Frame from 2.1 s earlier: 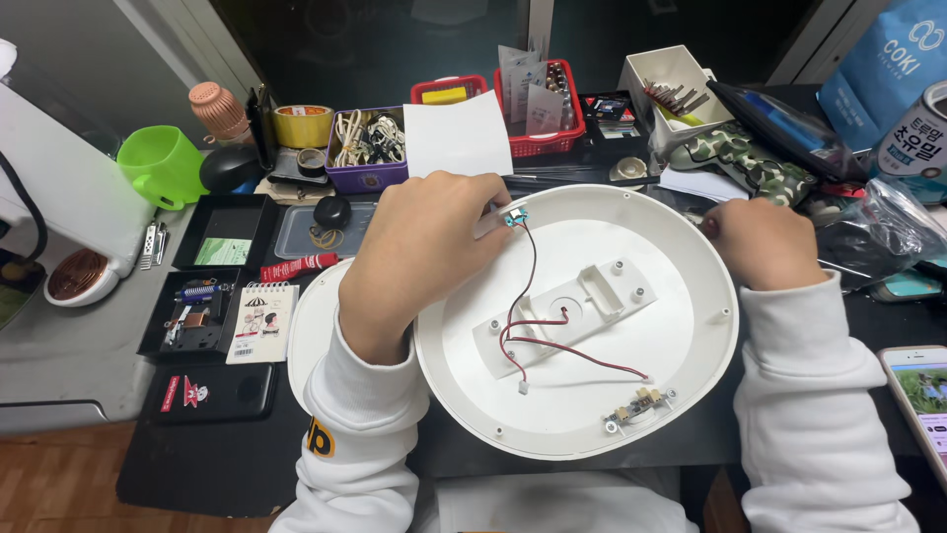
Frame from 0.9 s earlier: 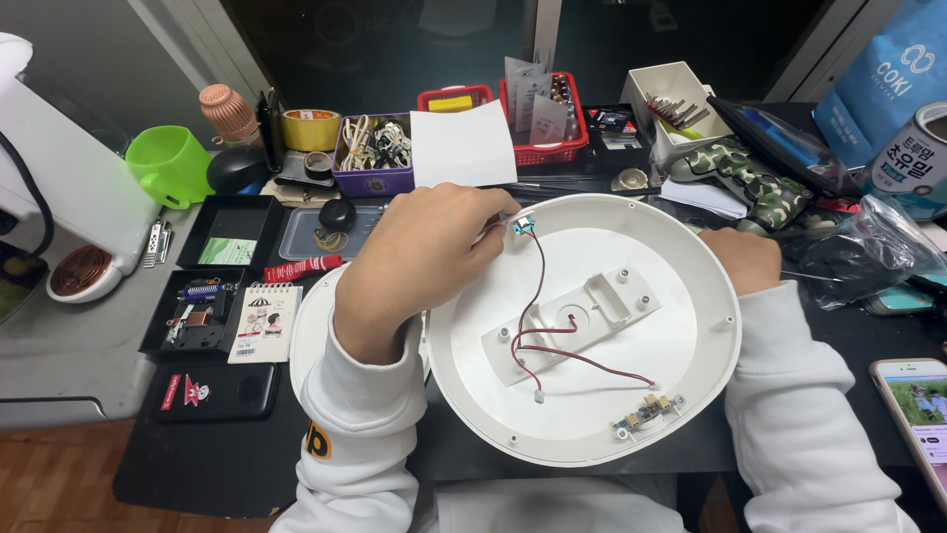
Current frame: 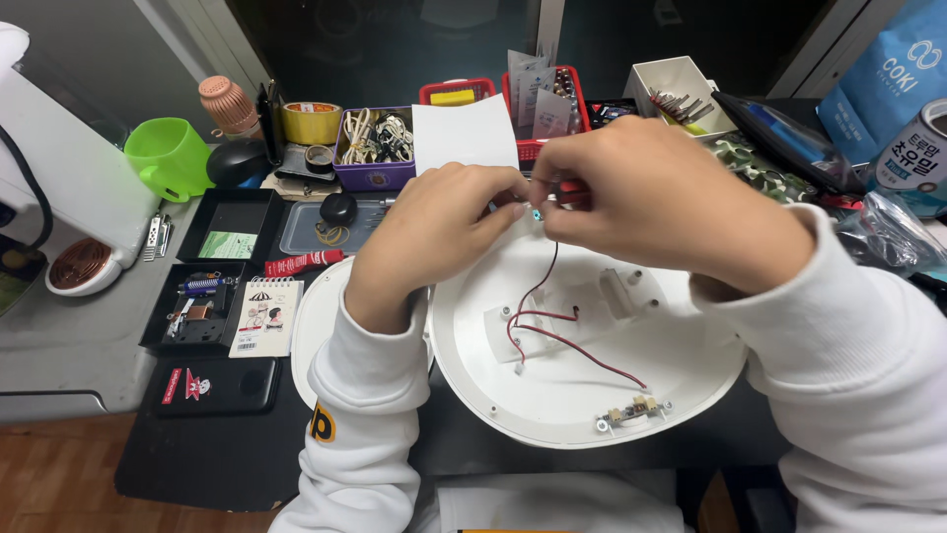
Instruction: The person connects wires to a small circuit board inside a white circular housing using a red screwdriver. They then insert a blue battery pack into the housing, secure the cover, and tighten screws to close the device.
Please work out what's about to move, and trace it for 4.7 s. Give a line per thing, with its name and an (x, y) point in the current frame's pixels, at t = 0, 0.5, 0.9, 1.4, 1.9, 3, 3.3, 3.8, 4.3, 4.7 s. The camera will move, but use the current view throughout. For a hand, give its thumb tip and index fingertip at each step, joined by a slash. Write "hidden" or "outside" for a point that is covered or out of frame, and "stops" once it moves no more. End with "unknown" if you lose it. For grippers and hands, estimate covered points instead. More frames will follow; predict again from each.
white circular housing: (589, 318) (600, 321) (606, 326) stops
red screwdriver: (574, 188) (588, 183) (604, 199) hidden hidden (589, 212) (591, 212) (594, 210) (593, 210) (604, 185)
right hand: (557, 214)/(551, 209) (552, 213)/(546, 209) (565, 210)/(566, 208) (559, 215)/(566, 213) (565, 209)/(575, 215) (563, 212)/(553, 210) (566, 213)/(556, 211) (561, 210)/(562, 211) (548, 218)/(569, 209) (553, 200)/(571, 191)

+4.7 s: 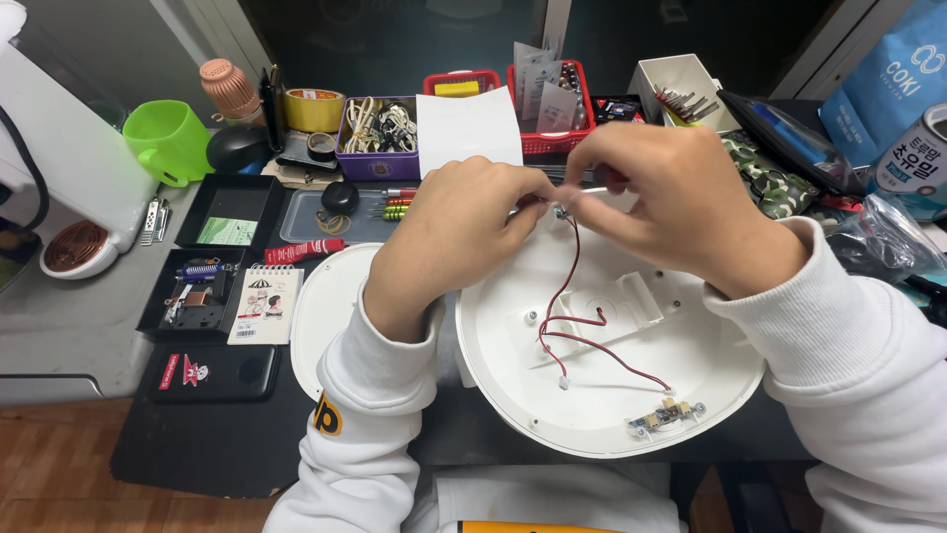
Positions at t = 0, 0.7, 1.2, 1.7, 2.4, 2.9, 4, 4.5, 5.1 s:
red screwdriver: (613, 178) (666, 113) (650, 115) (644, 117) stops
right hand: (561, 191)/(579, 183) (655, 121)/(730, 51) (644, 113)/(693, 53) (639, 117)/(681, 55) (622, 133)/(676, 52) (630, 129)/(688, 50) (639, 119)/(692, 55) (634, 124)/(691, 57) (627, 122)/(681, 59)

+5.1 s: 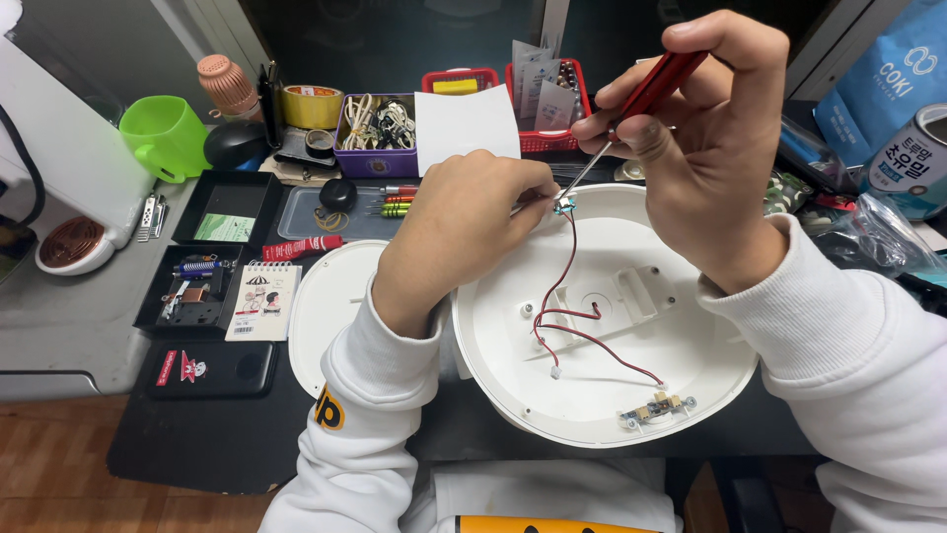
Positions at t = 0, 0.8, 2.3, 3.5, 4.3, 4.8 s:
red screwdriver: (636, 113) (637, 114) (622, 118) (609, 133) stops
right hand: (625, 117)/(678, 55) (623, 123)/(679, 52) (606, 123)/(668, 47) (630, 130)/(629, 65) (598, 131)/(640, 75) (620, 127)/(639, 74)

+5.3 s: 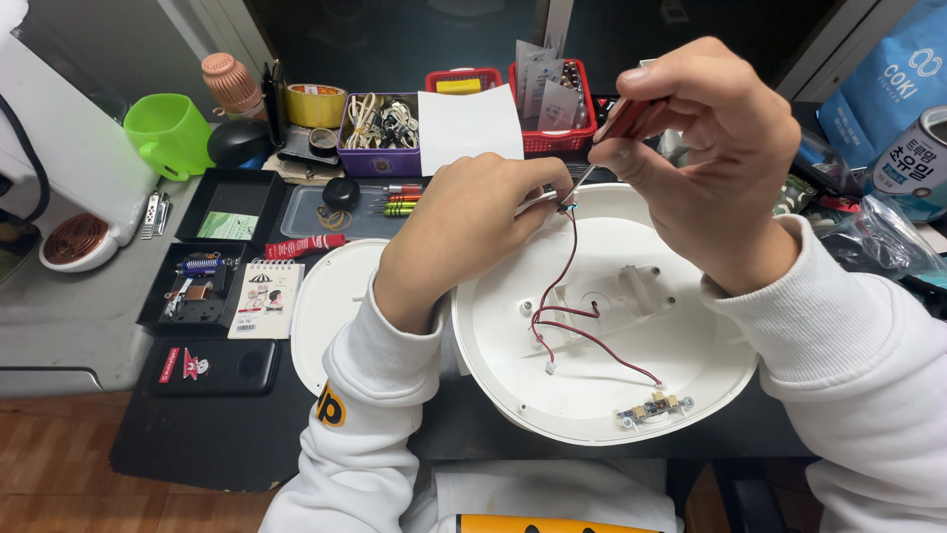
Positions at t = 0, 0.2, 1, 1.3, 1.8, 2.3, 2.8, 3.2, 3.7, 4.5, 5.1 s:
red screwdriver: (610, 136) (616, 129) (618, 128) (611, 128) (613, 124) (616, 123) (613, 118) (619, 120) (625, 121) (619, 122) (613, 117)
right hand: (594, 151)/(636, 87) (634, 119)/(642, 66) (641, 114)/(636, 65) (606, 123)/(636, 73) (629, 120)/(630, 57) (589, 127)/(637, 61) (607, 108)/(638, 47) (649, 103)/(632, 43) (600, 122)/(635, 65) (573, 132)/(662, 45) (602, 116)/(627, 48)

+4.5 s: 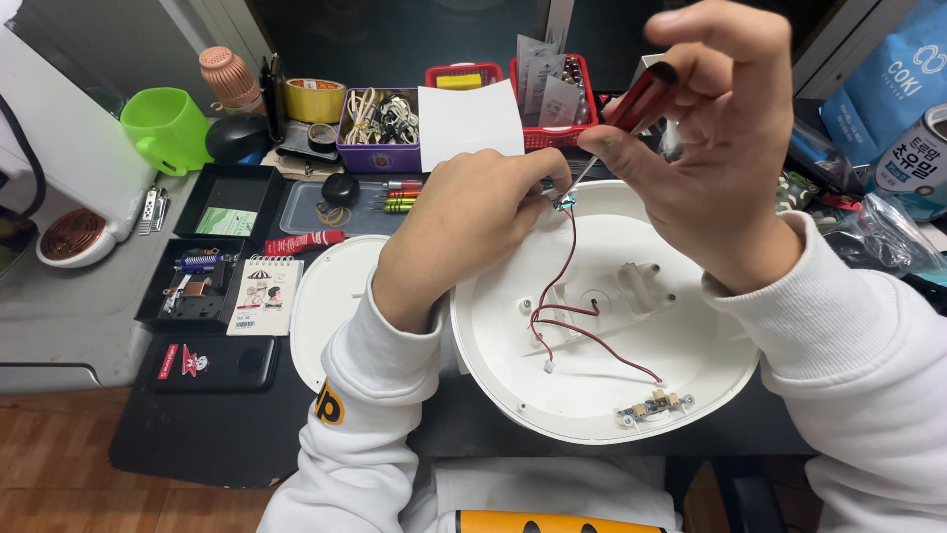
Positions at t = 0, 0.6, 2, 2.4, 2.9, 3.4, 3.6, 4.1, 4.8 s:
red screwdriver: (623, 118) (617, 113) (617, 123) (618, 120) (613, 128) (599, 135) (598, 133) (609, 132) (609, 118)
right hand: (576, 128)/(668, 40) (606, 112)/(632, 42) (653, 101)/(643, 51) (613, 117)/(661, 49) (604, 140)/(643, 78) (604, 127)/(621, 82) (598, 125)/(620, 76) (585, 145)/(633, 85) (630, 109)/(610, 51)

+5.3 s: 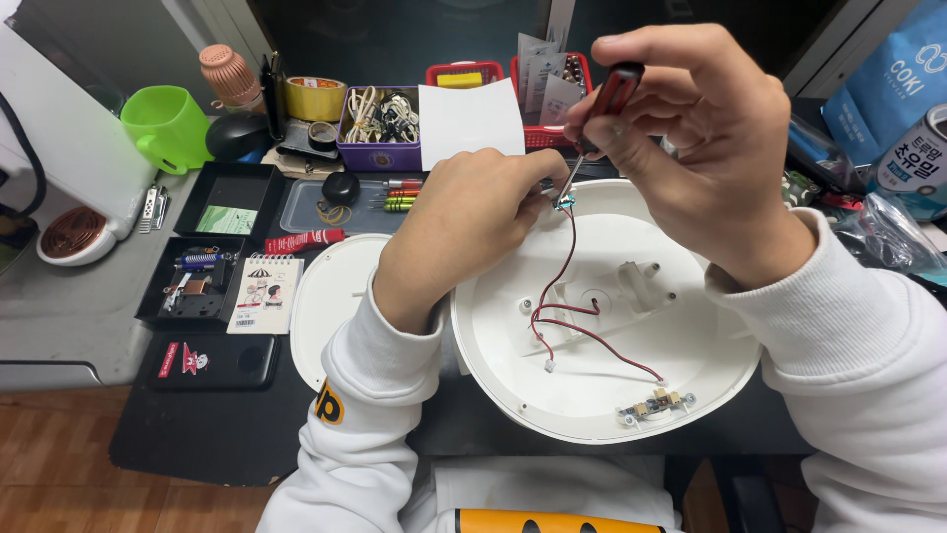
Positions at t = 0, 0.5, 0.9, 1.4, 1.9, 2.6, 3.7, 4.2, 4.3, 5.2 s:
red screwdriver: (604, 117) (621, 116) (612, 118) (616, 119) (613, 119) (614, 125) (608, 125) (606, 125) (595, 131) (626, 119)
right hand: (585, 116)/(611, 53) (581, 124)/(647, 49) (624, 107)/(621, 44) (582, 127)/(640, 56) (625, 111)/(624, 51) (589, 135)/(653, 60) (585, 127)/(622, 63) (588, 135)/(626, 62) (581, 135)/(602, 68) (602, 126)/(652, 63)

